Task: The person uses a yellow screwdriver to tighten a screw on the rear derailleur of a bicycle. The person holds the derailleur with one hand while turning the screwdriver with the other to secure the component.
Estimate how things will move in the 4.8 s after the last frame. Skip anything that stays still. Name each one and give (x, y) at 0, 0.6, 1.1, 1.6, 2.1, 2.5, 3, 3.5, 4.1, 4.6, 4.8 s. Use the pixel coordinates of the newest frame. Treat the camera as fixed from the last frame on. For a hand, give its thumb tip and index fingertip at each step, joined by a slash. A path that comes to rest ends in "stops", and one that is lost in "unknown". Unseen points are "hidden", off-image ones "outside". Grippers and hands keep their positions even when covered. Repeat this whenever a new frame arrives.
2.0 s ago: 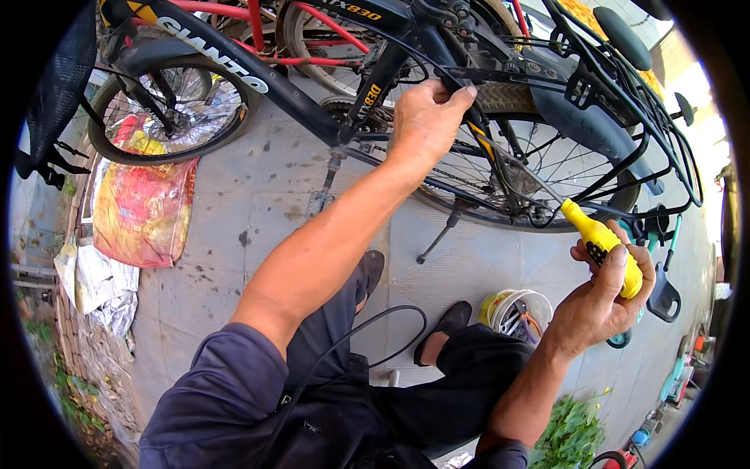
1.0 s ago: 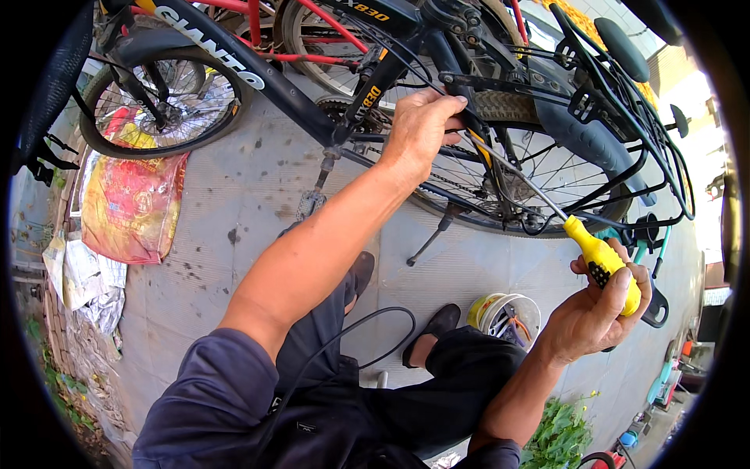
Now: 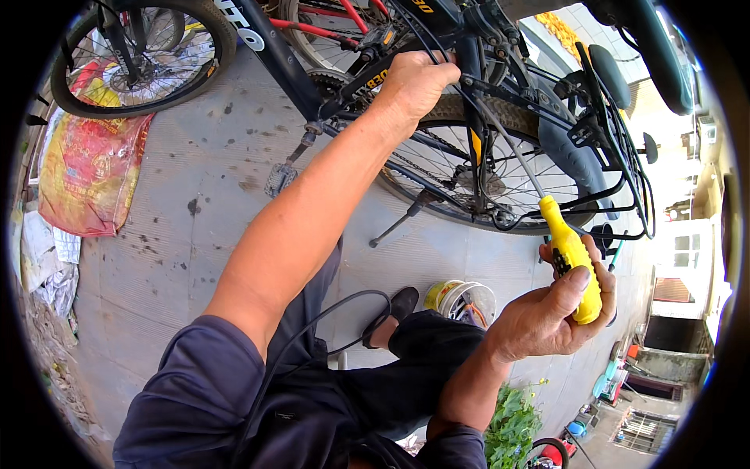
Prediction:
yellow-handled screwdriver: (553, 216) (483, 219) (421, 210) (413, 205) (414, 212) (413, 217) (425, 218) (416, 214) (409, 211) (436, 209) (452, 205)
left hand: (461, 71)/(468, 69) (463, 77)/(460, 84) (465, 76)/(467, 100) (465, 89)/(478, 105) (449, 76)/(446, 78) (455, 80)/(455, 73) (475, 63)/(459, 73) (457, 78)/(469, 74) (456, 82)/(469, 74) (436, 59)/(440, 60) (437, 47)/(441, 54)
right hand: (585, 272)/(605, 264) (468, 280)/(517, 268) (422, 252)/(378, 238) (427, 225)/(364, 246) (432, 237)/(372, 261) (429, 238)/(376, 262) (440, 239)/(386, 260) (428, 233)/(373, 257) (418, 231)/(367, 250) (449, 227)/(389, 247) (463, 219)/(409, 236)

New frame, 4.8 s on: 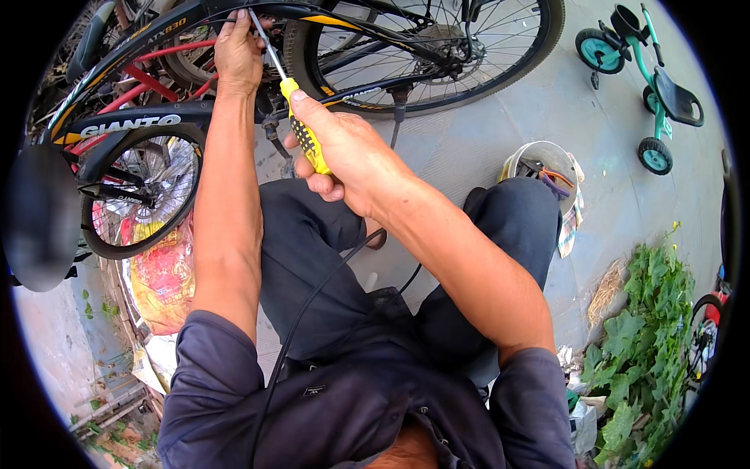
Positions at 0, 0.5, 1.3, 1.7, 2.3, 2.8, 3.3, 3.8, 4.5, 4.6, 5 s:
yellow-handled screwdriver: (292, 94) (293, 100) (305, 109) (302, 131) (470, 40) (491, 47) (503, 52) (513, 67) (509, 130) (497, 141) (464, 147)
left hand: (241, 15)/(250, 13) (241, 15)/(251, 14) (246, 19)/(251, 13) (268, 12)/(277, 6) (256, 8)/(263, 10) (258, 8)/(263, 9) (258, 15)/(266, 13) (262, 11)/(272, 10) (268, 10)/outside stops
right hand: (303, 94)/(297, 145) (298, 104)/(296, 157) (306, 126)/(317, 155) (305, 154)/(314, 179) (470, 61)/(462, 89) (490, 64)/(480, 93) (499, 70)/(488, 97) (507, 79)/(493, 103) (497, 144)/(486, 174) (484, 158)/(474, 183) (449, 159)/(443, 183)

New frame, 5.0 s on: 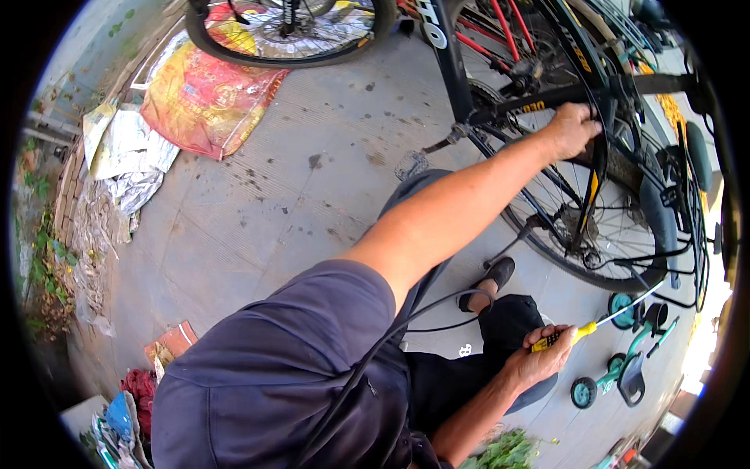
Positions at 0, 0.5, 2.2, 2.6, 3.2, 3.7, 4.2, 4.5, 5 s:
yellow-handled screwdriver: (586, 329) (587, 330) (554, 221) (554, 220) (549, 216) (554, 214) (549, 216) (551, 216) (558, 216)
right hand: (577, 327)/(558, 328) (576, 332)/(560, 332) (540, 241)/(537, 231) (552, 241)/(536, 224) (549, 233)/(530, 222) (557, 238)/(535, 219) (547, 233)/(527, 221) (550, 235)/(530, 221) (561, 241)/(539, 220)

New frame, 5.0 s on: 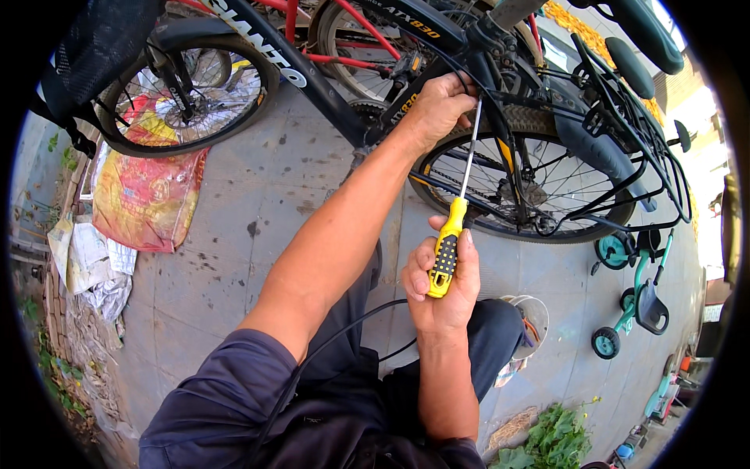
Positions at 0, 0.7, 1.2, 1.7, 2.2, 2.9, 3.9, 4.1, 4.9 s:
yellow-handled screwdriver: (457, 210) (458, 211) (457, 210) (456, 212) (459, 211) (456, 201) (444, 197) (444, 200) (454, 199)
left hand: (476, 102)/(486, 91) (477, 101)/(486, 91) (476, 101)/(486, 91) (477, 101)/(485, 91) (477, 100)/(485, 90) (482, 96)/(496, 88) (482, 96)/(495, 89) (483, 96)/(495, 89) (494, 109)/(484, 140)
right hand: (469, 235)/(437, 222) (467, 235)/(437, 227) (465, 233)/(437, 225) (461, 233)/(438, 226) (477, 234)/(440, 223) (475, 218)/(438, 206) (459, 208)/(427, 208) (454, 208)/(428, 210) (477, 208)/(437, 204)

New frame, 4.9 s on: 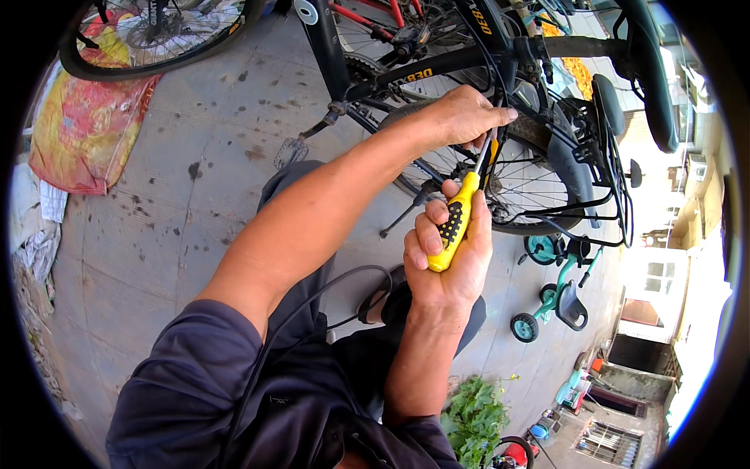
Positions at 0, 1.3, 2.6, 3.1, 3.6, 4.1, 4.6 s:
yellow-handled screwdriver: (469, 186) (463, 179) (463, 178) stops
right hand: (486, 200)/(454, 187) (467, 238)/(425, 204) (470, 229)/(429, 199) (471, 229)/(427, 199) (462, 223)/(425, 193) (463, 226)/(423, 194) (464, 224)/(420, 181)

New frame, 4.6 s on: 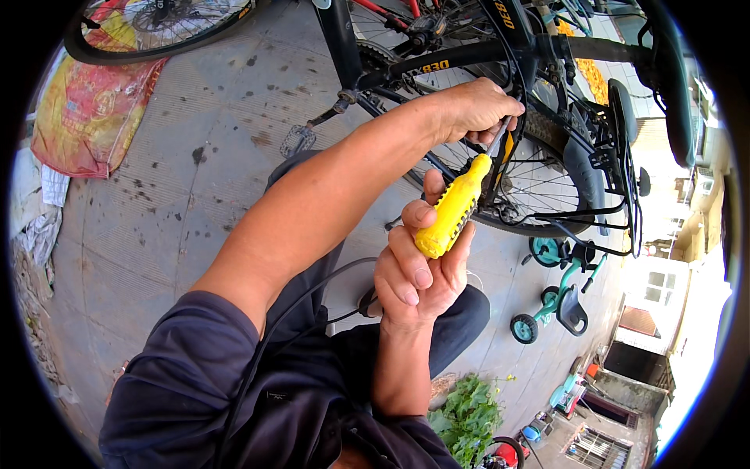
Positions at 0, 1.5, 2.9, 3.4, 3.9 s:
yellow-handled screwdriver: (477, 171) (473, 171) (463, 164) (471, 166) (479, 185)
left hand: (520, 110)/(510, 130) (524, 108)/(507, 128) (520, 108)/(507, 125) (517, 103)/(501, 122) (496, 89)/(490, 76)
right hand: (478, 225)/(434, 177) (479, 222)/(428, 199) (466, 214)/(406, 167) (466, 211)/(406, 180) (479, 228)/(418, 201)

